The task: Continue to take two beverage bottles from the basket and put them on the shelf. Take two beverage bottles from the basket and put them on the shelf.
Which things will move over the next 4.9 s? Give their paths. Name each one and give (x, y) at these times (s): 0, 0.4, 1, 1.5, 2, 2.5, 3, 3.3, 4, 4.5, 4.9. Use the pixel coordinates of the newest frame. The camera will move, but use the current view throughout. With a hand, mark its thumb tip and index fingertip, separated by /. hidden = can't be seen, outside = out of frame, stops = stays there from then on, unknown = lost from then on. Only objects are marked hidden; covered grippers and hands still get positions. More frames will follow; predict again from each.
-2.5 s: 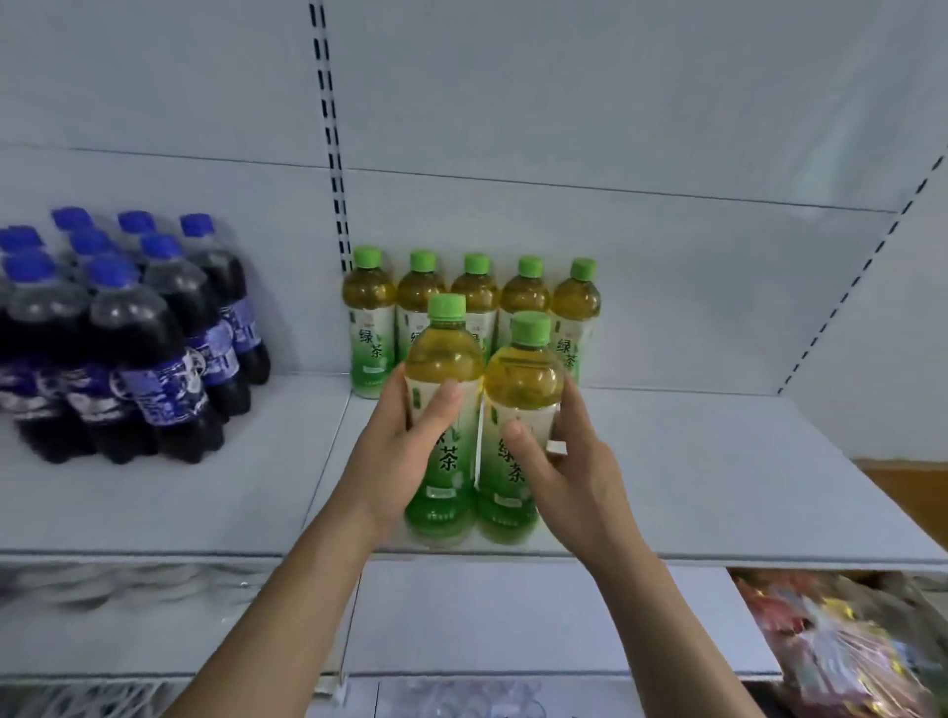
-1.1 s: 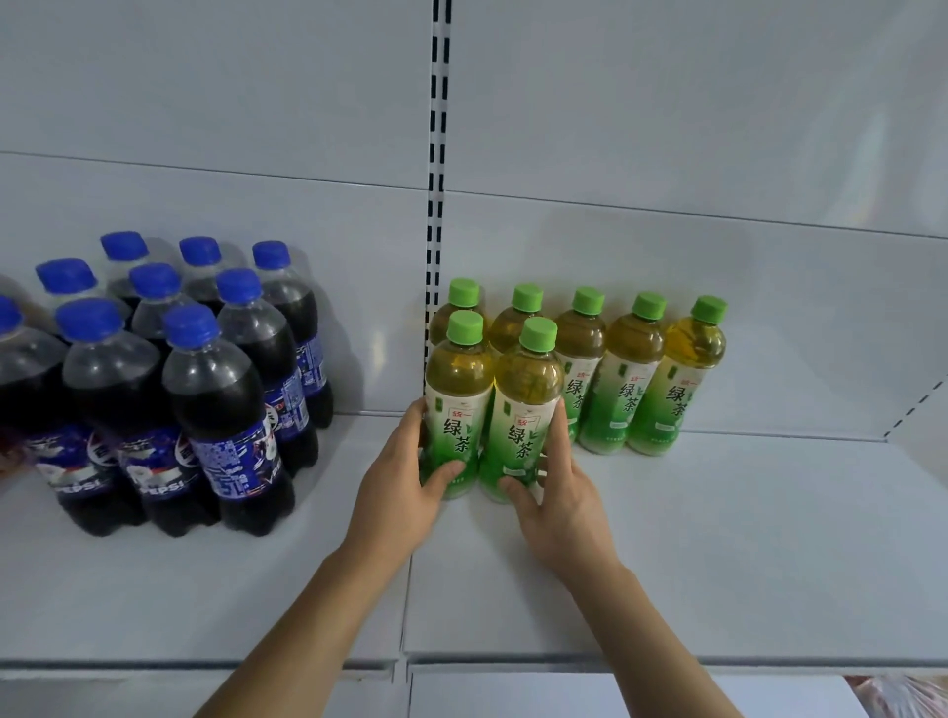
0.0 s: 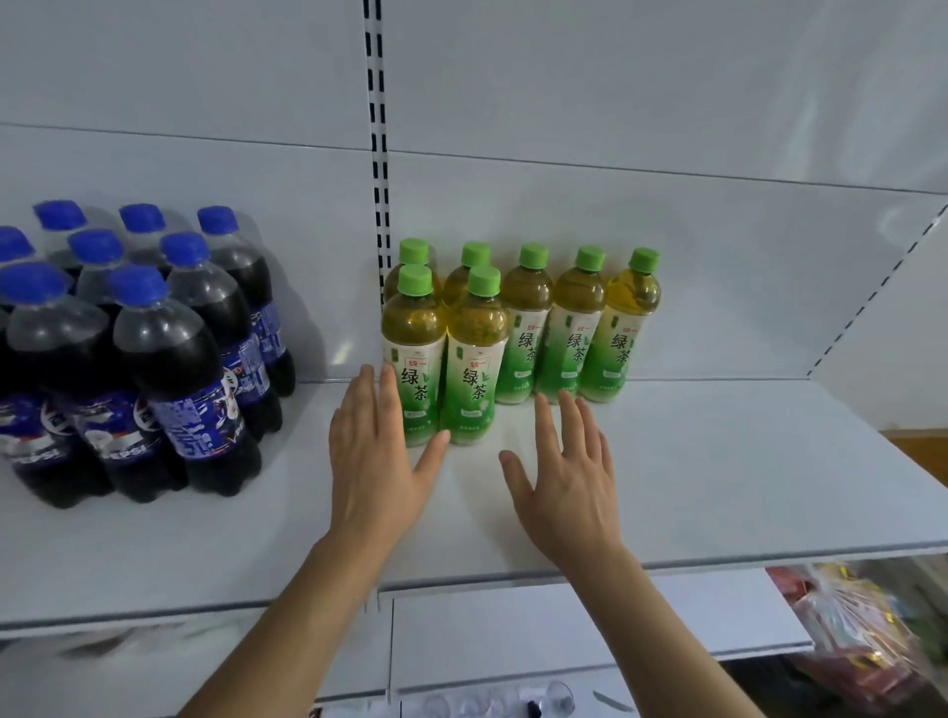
left hand: (444, 433)/(384, 369) (597, 508)/(558, 434) outside outside outside outside outside outside outside outside outside
right hand: (509, 451)/(547, 402) (655, 534)/(690, 478) outside outside outside outside outside outside outside outside outside

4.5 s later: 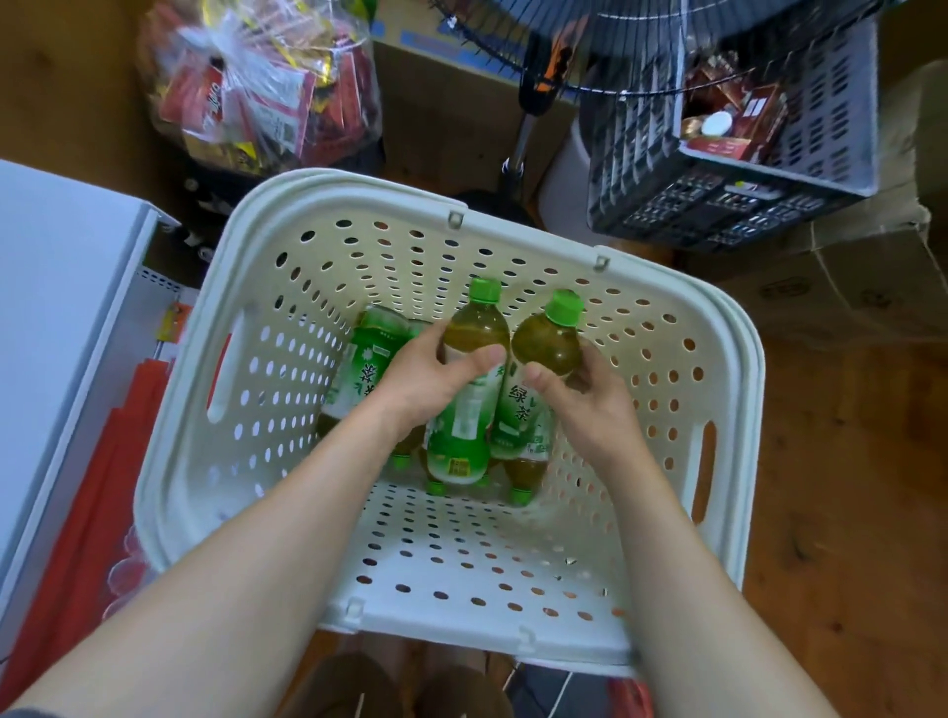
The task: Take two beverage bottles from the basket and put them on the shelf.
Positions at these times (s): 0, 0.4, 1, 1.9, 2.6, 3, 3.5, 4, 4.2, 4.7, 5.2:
green tea bottle: (468, 385) (447, 393) (215, 390) hidden hidden hidden hidden hidden hidden hidden hidden
left hand: (512, 352)/(488, 343) (471, 309)/(461, 317) (312, 143)/(236, 53) unknown
right hand: (524, 366)/(545, 346) (534, 348)/(539, 332) (533, 170)/(522, 100) unknown

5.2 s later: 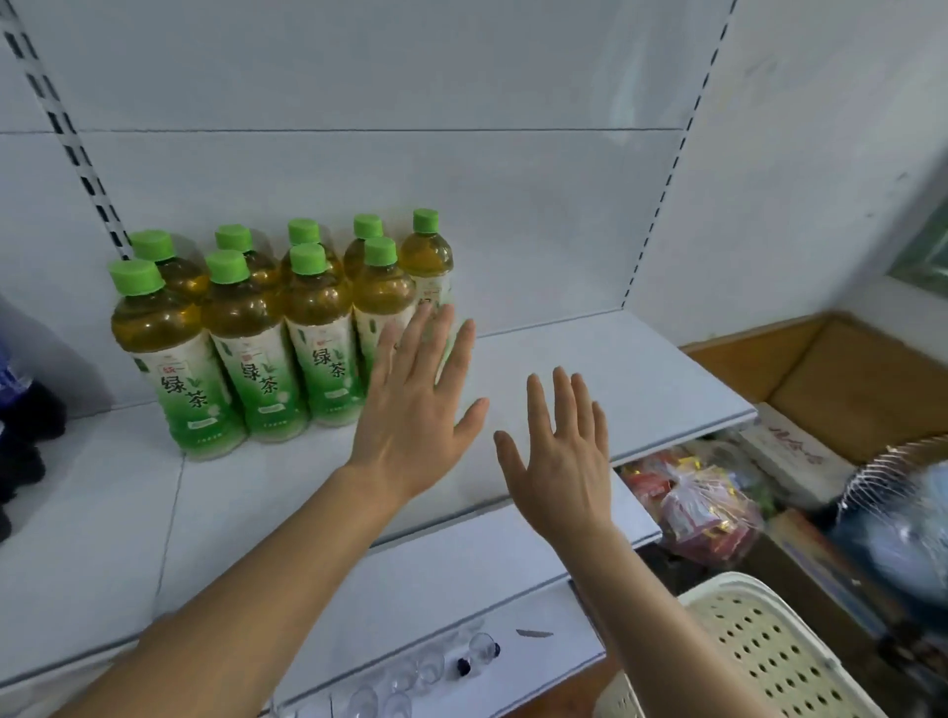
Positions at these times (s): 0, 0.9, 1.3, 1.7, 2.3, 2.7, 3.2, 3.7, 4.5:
green tea bottle: hidden hidden (703, 688) (703, 688) (674, 694) (676, 701) (683, 697) (680, 703) (688, 705)
left hand: (483, 395)/(464, 321) (787, 697)/(793, 625) (742, 713)/(727, 645) outside/(688, 670) outside/(650, 663) outside/(658, 666) outside/(665, 667) outside/(661, 668) outside/(667, 674)
right hand: (502, 432)/(538, 381) outside outside outside outside outside outside outside outside

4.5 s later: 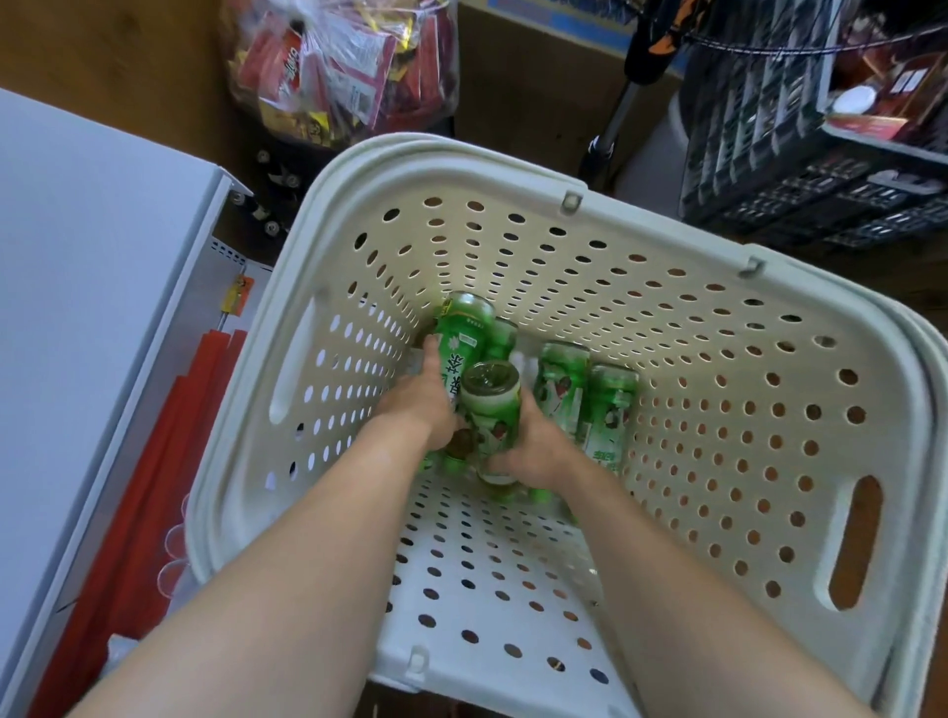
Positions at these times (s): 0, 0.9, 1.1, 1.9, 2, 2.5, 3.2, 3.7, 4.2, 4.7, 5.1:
green tea bottle: (459, 352) (467, 367) (471, 369) (476, 355) (476, 346) hidden hidden hidden hidden hidden hidden
green tea bottle: (492, 419) (557, 378) (578, 375) (618, 391) (647, 396) hidden hidden hidden hidden hidden hidden
left hand: (452, 422)/(427, 333) (480, 391)/(446, 343) (484, 392)/(451, 335) (516, 368)/(451, 273) (524, 362)/(448, 262) unknown
right hand: (473, 474)/(505, 381) (538, 430)/(586, 376) (571, 412)/(609, 355) (623, 378)/(645, 293) (643, 357)/(668, 258) unknown

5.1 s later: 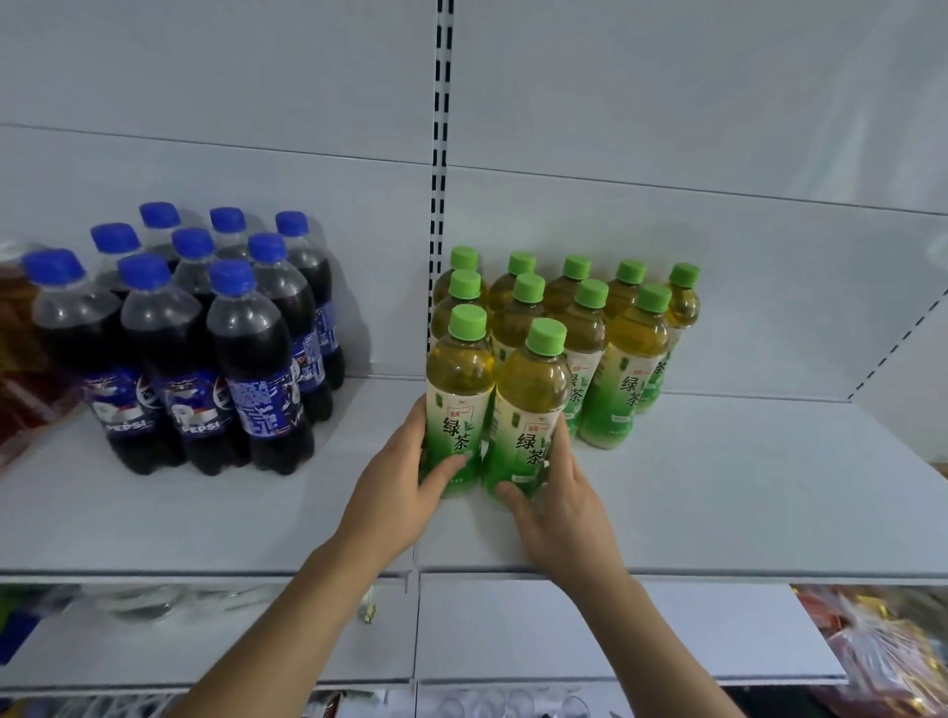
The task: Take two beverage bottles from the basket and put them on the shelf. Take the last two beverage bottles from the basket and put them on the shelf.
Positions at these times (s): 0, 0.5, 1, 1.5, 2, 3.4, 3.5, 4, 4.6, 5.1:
green tea bottle: (458, 400) (455, 388) (457, 389) (490, 379) stops
left hand: (466, 457)/(445, 393) (457, 458)/(431, 383) (461, 457)/(437, 389) (466, 480)/(408, 414) (718, 639)/(673, 543) outside outside outside outside outside
right hand: (500, 488)/(555, 409) (497, 469)/(554, 399) (495, 466)/(557, 399) (540, 498)/(584, 451) (760, 632)/(799, 586) outside outside outside outside outside

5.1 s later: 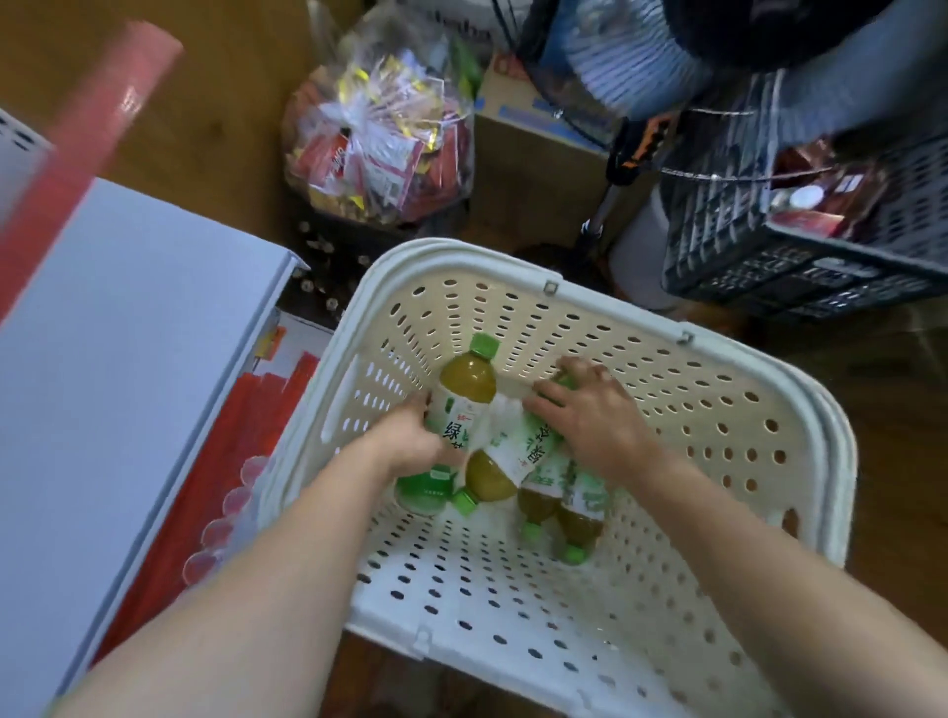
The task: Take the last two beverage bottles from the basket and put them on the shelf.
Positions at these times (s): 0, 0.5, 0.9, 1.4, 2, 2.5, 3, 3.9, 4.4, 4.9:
green tea bottle: (450, 422) (414, 380) hidden hidden hidden hidden hidden hidden hidden hidden
green tea bottle: (512, 449) (593, 435) hidden hidden hidden hidden hidden hidden hidden hidden
left hand: (467, 469)/(450, 417) (453, 450)/(429, 352) unknown
right hand: (570, 442)/(536, 402) (574, 501)/(605, 419) (285, 600)/(483, 421) unknown

